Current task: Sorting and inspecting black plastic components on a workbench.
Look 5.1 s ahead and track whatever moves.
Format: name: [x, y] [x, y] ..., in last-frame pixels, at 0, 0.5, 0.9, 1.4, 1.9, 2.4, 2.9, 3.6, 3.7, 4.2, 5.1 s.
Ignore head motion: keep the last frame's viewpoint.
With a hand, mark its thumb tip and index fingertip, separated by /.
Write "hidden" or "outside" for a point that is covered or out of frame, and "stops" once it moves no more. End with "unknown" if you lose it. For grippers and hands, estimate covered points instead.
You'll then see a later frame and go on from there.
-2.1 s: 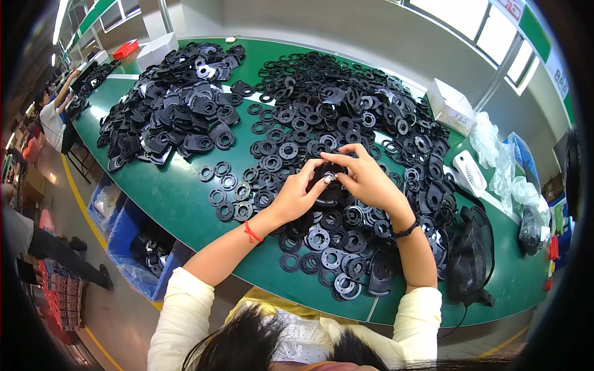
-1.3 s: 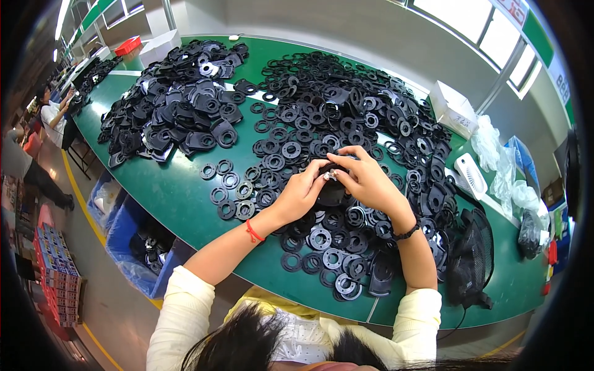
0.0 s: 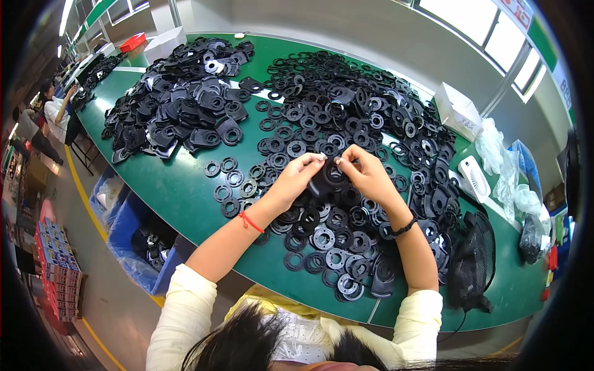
black plastic plate with round hole: [328, 180] [326, 161] [329, 167] [336, 157] [334, 160] [334, 154] [332, 161] [308, 139] [254, 97] [227, 115] [227, 115]
black plastic plate with round hole: [343, 95] [343, 95] [343, 95] [343, 95] [343, 95] [343, 95] [343, 95] [343, 95] [343, 95] [343, 95] [328, 101]
left hand: [320, 159]/[327, 160] [321, 161]/[322, 152] [323, 166]/[321, 158] [320, 160]/[326, 159] [315, 159]/[316, 159] [312, 151]/[316, 157] [312, 156]/[312, 157] [283, 137]/[286, 138] [242, 114]/[251, 113] [260, 124]/[252, 117] [286, 135]/[283, 122]
right hand: [337, 161]/[345, 165] [333, 162]/[328, 168] [333, 166]/[336, 176] [342, 156]/[341, 172] [328, 172]/[336, 190] [332, 165]/[338, 186] [339, 160]/[344, 142] [352, 152]/[355, 138] [359, 148]/[360, 137] [359, 139]/[362, 131] [329, 89]/[343, 92]

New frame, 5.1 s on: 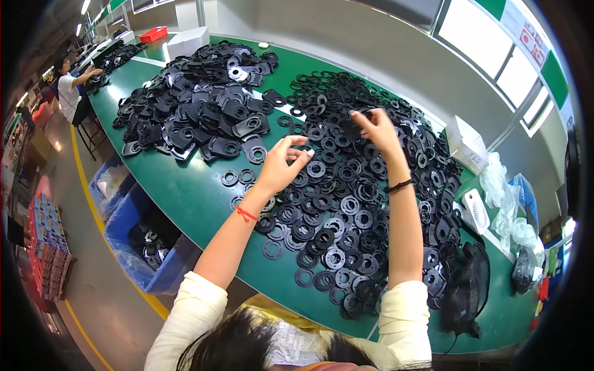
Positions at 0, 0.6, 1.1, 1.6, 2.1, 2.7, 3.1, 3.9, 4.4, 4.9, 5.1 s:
black plastic plate with round hole: [351, 126] [315, 144] [318, 150] [316, 162] [304, 156] [310, 158] [310, 155] [310, 168] [309, 134] [319, 144] [317, 149]
black plastic ring: hidden hidden [342, 143] [319, 154] [304, 148] [311, 150] [308, 147] [311, 162] [315, 135] hidden hidden
black plastic ring: hidden hidden hidden hidden hidden [353, 135] [316, 145] [311, 162] [315, 135] hidden hidden
left hand: [307, 154]/[304, 141] [302, 153]/[295, 142] [310, 159]/[308, 150] [312, 165]/[311, 154] [300, 151]/[300, 150] [300, 149]/[304, 152] [294, 144]/[304, 148] [300, 152]/[300, 153] [292, 139]/[300, 140] [305, 151]/[305, 145] [306, 151]/[308, 152]
right hand: [353, 114]/[364, 117] [340, 143]/[347, 133] [348, 137]/[351, 136] [326, 153]/[329, 144] [343, 135]/[346, 137] [355, 129]/[352, 130] [329, 146]/[321, 133] [313, 147]/[311, 150] [328, 133]/[323, 134] [319, 141]/[315, 150] [317, 146]/[314, 154]

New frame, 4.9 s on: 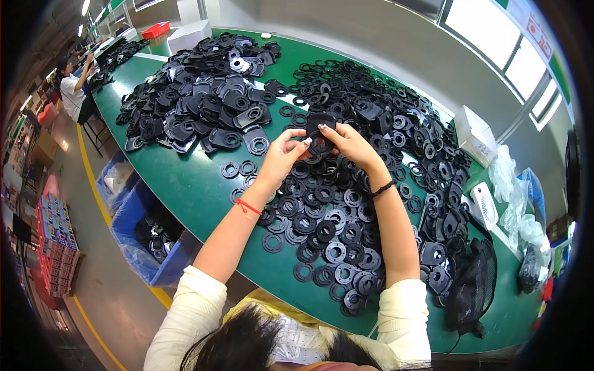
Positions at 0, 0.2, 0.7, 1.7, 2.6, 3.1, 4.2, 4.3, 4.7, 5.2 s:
black plastic plate with round hole: [320, 133] [318, 138] [318, 139] [314, 132] [317, 154] [290, 145] hidden hidden hidden hidden
black plastic plate with round hole: [369, 110] [369, 110] [369, 110] [369, 110] [369, 110] [369, 110] [295, 137] [294, 137] [314, 152] [327, 171]
black plastic ring: hidden hidden hidden hidden hidden hidden hidden hidden [346, 144] [331, 165]
left hand: [307, 140]/[307, 134] [308, 141]/[311, 141] [307, 142]/[308, 144] [296, 135]/[298, 138] [299, 139]/[298, 142] [277, 134]/[277, 138] [283, 127]/[297, 129] [288, 130]/[296, 129] [311, 145]/[317, 145] [323, 157]/[329, 160]
right hand: [321, 130]/[318, 140] [319, 136]/[317, 143] [317, 136]/[314, 143] [325, 117]/[320, 112] [318, 154]/[315, 148] [332, 131]/[326, 127] [311, 147]/[306, 123] [330, 138]/[331, 118] [354, 145]/[350, 138] [345, 168]/[339, 154]

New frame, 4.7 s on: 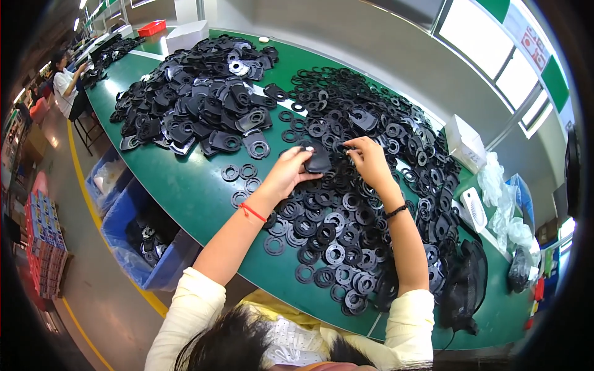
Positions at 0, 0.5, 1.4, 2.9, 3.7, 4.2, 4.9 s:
black plastic plate with round hole: [315, 158] [326, 176] [326, 173] [331, 183] [334, 172] [341, 159] [334, 176]
black plastic ring: [343, 150] [330, 171] [327, 164] [333, 177] hidden hidden hidden
black plastic ring: hidden hidden [357, 158] [333, 177] hidden hidden hidden
left hand: [310, 151]/[316, 150] [322, 163]/[327, 165] [317, 157]/[325, 161] [326, 160]/[327, 160] [328, 169]/[328, 163] [325, 160]/[327, 158] [321, 166]/[320, 166]
right hand: [351, 151]/[348, 144] [344, 173]/[338, 160] [362, 152]/[354, 147] [342, 162]/[340, 165] [335, 170]/[338, 185] [341, 159]/[335, 171] [345, 160]/[343, 148]

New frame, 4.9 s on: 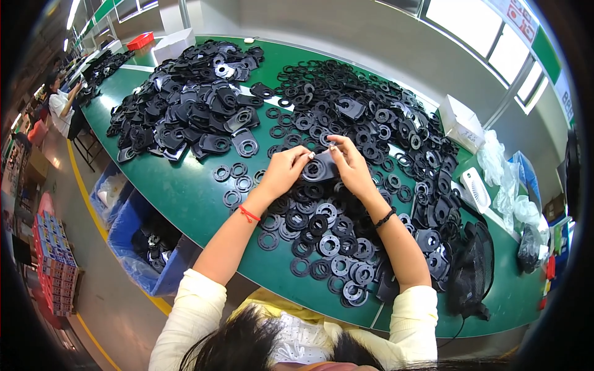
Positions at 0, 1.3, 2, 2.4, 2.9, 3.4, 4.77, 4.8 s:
black plastic plate with round hole: hidden hidden hidden hidden hidden [438, 185] [360, 186] [360, 186]
left hand: [309, 158]/[308, 158] [267, 121]/[277, 124] [274, 128]/[281, 131] [269, 135]/[275, 136] [315, 147]/[322, 146] [369, 188]/[371, 188] [363, 178]/[362, 176] [361, 175]/[360, 173]

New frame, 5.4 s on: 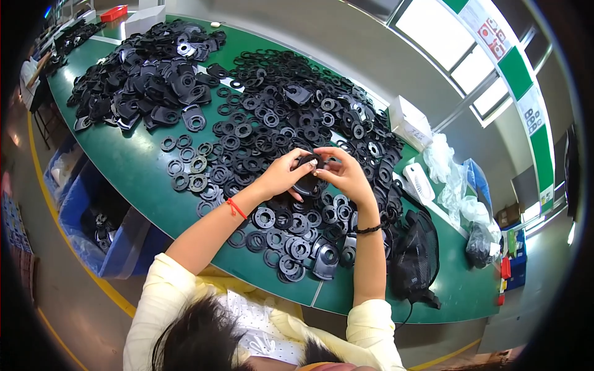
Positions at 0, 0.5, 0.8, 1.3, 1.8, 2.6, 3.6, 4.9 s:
black plastic plate with round hole: [307, 176] [288, 152] [293, 155] [310, 177] [314, 185] [314, 185] [312, 161] [325, 173]
black plastic ring: [310, 165] [289, 143] [293, 147] [314, 171] [318, 178] [317, 180] hidden hidden
black plastic ring: hidden [309, 171] [324, 165] [335, 168] [319, 176] stops
left hand: [310, 162]/[312, 158] [288, 139]/[289, 135] [294, 146]/[293, 138] [305, 157]/[315, 160] [312, 170]/[319, 163] [312, 166]/[308, 169] [310, 156]/[308, 151] [309, 159]/[309, 167]
right hand: [318, 172]/[317, 151] [312, 181]/[318, 174] [329, 173]/[327, 160] [339, 162]/[333, 160] [327, 166]/[326, 161] [323, 166]/[325, 166] [325, 159]/[324, 164] [325, 163]/[332, 160]

